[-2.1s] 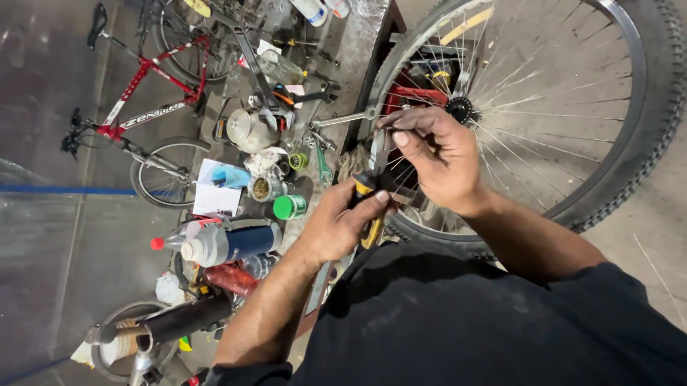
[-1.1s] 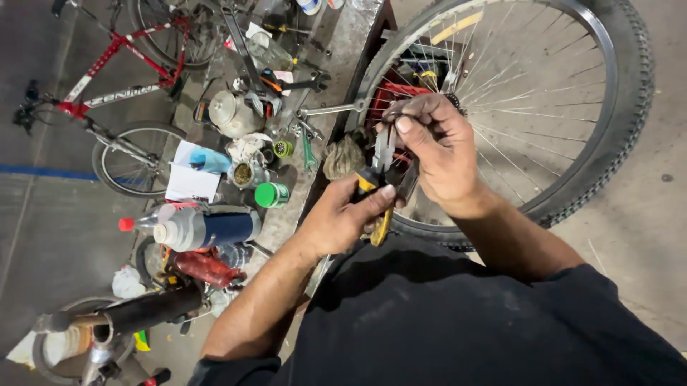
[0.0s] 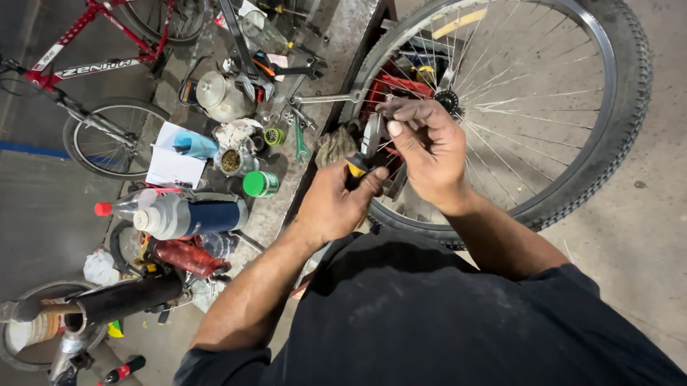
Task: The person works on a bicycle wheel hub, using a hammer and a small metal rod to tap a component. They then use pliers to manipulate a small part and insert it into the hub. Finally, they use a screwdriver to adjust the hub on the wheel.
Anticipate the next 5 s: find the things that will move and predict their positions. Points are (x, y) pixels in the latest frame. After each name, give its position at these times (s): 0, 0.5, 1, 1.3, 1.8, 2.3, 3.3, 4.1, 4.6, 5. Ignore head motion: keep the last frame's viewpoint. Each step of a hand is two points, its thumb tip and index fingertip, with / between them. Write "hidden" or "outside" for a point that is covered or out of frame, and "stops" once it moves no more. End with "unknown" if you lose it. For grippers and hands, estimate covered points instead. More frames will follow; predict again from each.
yellow and black pliers: (362, 163) (359, 151) (366, 162) (365, 161) (359, 153) (360, 164) (349, 161) (341, 167) (335, 157) (305, 159)
small thin metal rod: (389, 116) (391, 105) (387, 108) (386, 108) (385, 114) (383, 110) (370, 118) (359, 117) (357, 118) (387, 116)
left hand: (380, 167)/(376, 178) (369, 173)/(357, 156) (382, 169)/(374, 185) (380, 166)/(373, 181) (370, 174)/(354, 160) (377, 168)/(372, 180) (371, 168)/(358, 171) (359, 170)/(358, 189) (354, 164)/(350, 172) (320, 164)/(309, 162)
right hand: (392, 123)/(398, 121) (394, 115)/(399, 107) (386, 116)/(392, 107) (385, 114)/(391, 106) (387, 123)/(390, 118) (381, 117)/(387, 109) (368, 124)/(370, 118) (356, 129)/(363, 118) (358, 126)/(364, 118) (391, 120)/(395, 115)

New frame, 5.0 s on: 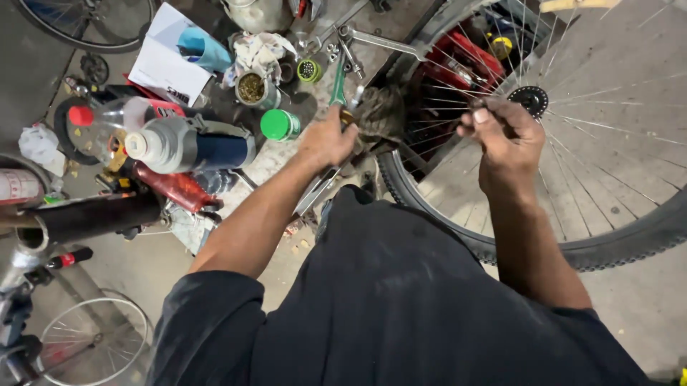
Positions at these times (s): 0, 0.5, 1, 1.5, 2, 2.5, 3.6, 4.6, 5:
yellow and black pliers: (346, 116) (328, 113) (312, 111) stops
small thin metal rod: (474, 106) (442, 122) (423, 113) (434, 101) (433, 137) (466, 207) (268, 278) (264, 299) (275, 303)
short axle piece with cone nut: (350, 57) (350, 57) (354, 63) (333, 38) (448, 152) (447, 234) (182, 317) (176, 343) (185, 345)
left hand: (362, 127)/(346, 118) (335, 112)/(317, 76) (357, 56)/(343, 71) (345, 42)/(335, 55) (432, 154)/(436, 153) (452, 223)/(446, 214) (236, 321)/(214, 291) (220, 326)/(200, 320) (234, 334)/(210, 328)
right hand: (479, 113)/(484, 108) (442, 123)/(446, 115) (422, 116)/(426, 108) (438, 106)/(436, 99) (446, 141)/(445, 125) (460, 215)/(460, 195) (272, 301)/(288, 279) (258, 311)/(289, 309) (269, 319)/(306, 316)

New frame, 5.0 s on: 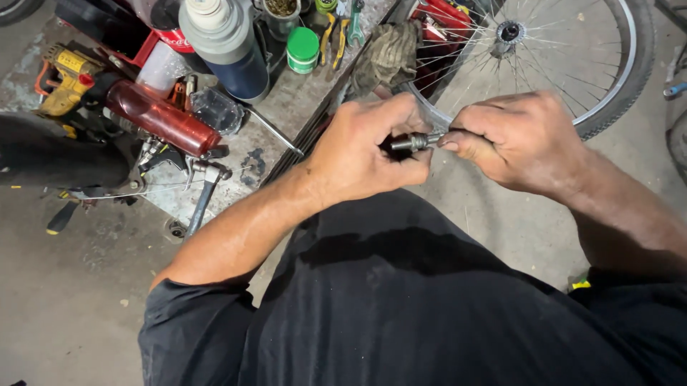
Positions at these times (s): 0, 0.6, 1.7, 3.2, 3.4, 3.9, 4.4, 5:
small thin metal rod: (437, 138) (445, 139) (429, 146) (436, 175) (435, 180) hidden hidden hidden
short axle piece with cone nut: (412, 142) (424, 138) (414, 142) (424, 167) (424, 171) (430, 138) (428, 141) (422, 141)
left hand: (427, 153)/(417, 136) (438, 144)/(427, 134) (430, 152)/(430, 132) (433, 180)/(430, 159) (434, 183)/(432, 162) (444, 151)/(438, 122) (439, 149)/(433, 126) (437, 146)/(429, 129)
right hand: (443, 146)/(473, 140) (450, 143)/(474, 139) (437, 145)/(448, 156) (437, 174)/(445, 183) (438, 179)/(442, 186) (438, 148)/(443, 136) (439, 139)/(442, 134) (432, 144)/(442, 130)

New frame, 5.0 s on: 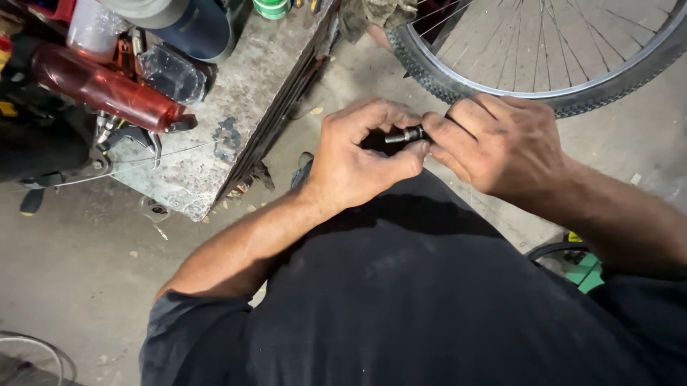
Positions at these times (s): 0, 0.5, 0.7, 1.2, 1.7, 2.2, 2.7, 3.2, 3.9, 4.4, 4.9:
short axle piece with cone nut: (408, 135) (403, 169) (406, 173) hidden hidden hidden (400, 182) (409, 171) (424, 154) (416, 162) (424, 173)
left hand: (425, 146)/(415, 127) (414, 172)/(405, 164) (418, 176)/(409, 167) (397, 195)/(384, 188) (413, 183)/(386, 183) (417, 167)/(388, 179) (428, 179)/(407, 170) (429, 176)/(405, 173) (440, 169)/(427, 140) (438, 164)/(430, 152) (443, 179)/(430, 162)
right hand: (422, 134)/(434, 120) (409, 177)/(438, 160) (411, 182)/(437, 170) (428, 181)/(435, 196) (412, 191)/(420, 184) (410, 181)/(427, 184) (417, 186)/(430, 179) (425, 177)/(439, 180) (428, 161)/(454, 152) (425, 174)/(454, 161) (437, 173)/(461, 170)

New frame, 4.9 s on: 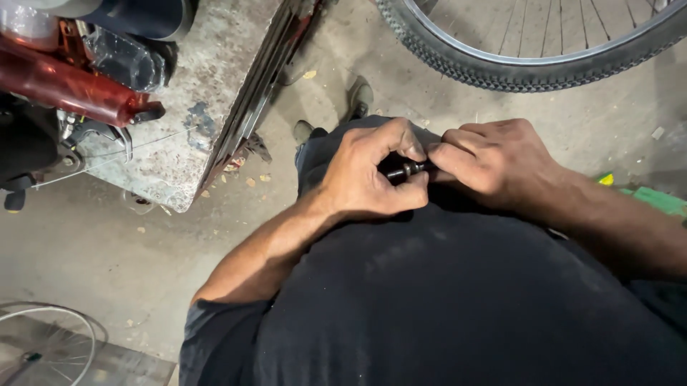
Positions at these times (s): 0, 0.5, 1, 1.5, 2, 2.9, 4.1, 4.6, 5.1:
short axle piece with cone nut: (408, 169) (414, 167) (400, 154) (407, 129) (435, 131) (455, 118) (472, 119) (478, 112) (463, 86)
left hand: (429, 176)/(414, 159) (437, 174)/(418, 152) (423, 154)/(400, 141) (438, 126)/(414, 112) (467, 130)/(430, 131) (506, 112)/(467, 107) (520, 103)/(474, 120) (531, 105)/(479, 109) (484, 98)/(484, 65)
right hand: (422, 169)/(450, 164) (437, 145)/(456, 160) (419, 140)/(444, 140) (428, 129)/(443, 113) (459, 116)/(468, 115) (469, 105)/(464, 100) (496, 107)/(503, 108) (489, 108)/(493, 97) (478, 98)/(474, 81)

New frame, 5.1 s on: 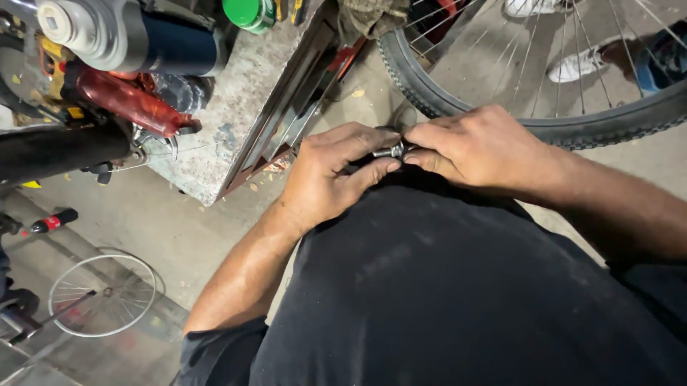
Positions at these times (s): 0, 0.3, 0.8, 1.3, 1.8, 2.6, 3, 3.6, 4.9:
short axle piece with cone nut: (392, 151) (386, 162) (382, 166) (384, 161) (381, 160) (386, 161) (385, 138) (393, 143) (404, 155)
left hand: (400, 166)/(400, 139) (394, 172)/(389, 154) (391, 176)/(384, 162) (390, 171)/(384, 156) (386, 171)/(384, 154) (391, 168)/(389, 158) (385, 148)/(385, 131) (401, 153)/(403, 131) (410, 164)/(416, 137)
right hand: (409, 162)/(416, 144) (400, 170)/(403, 155) (395, 172)/(409, 172) (400, 168)/(397, 167) (400, 171)/(397, 169) (400, 167)/(398, 166) (403, 149)/(405, 145) (403, 152)/(411, 154) (416, 161)/(413, 163)

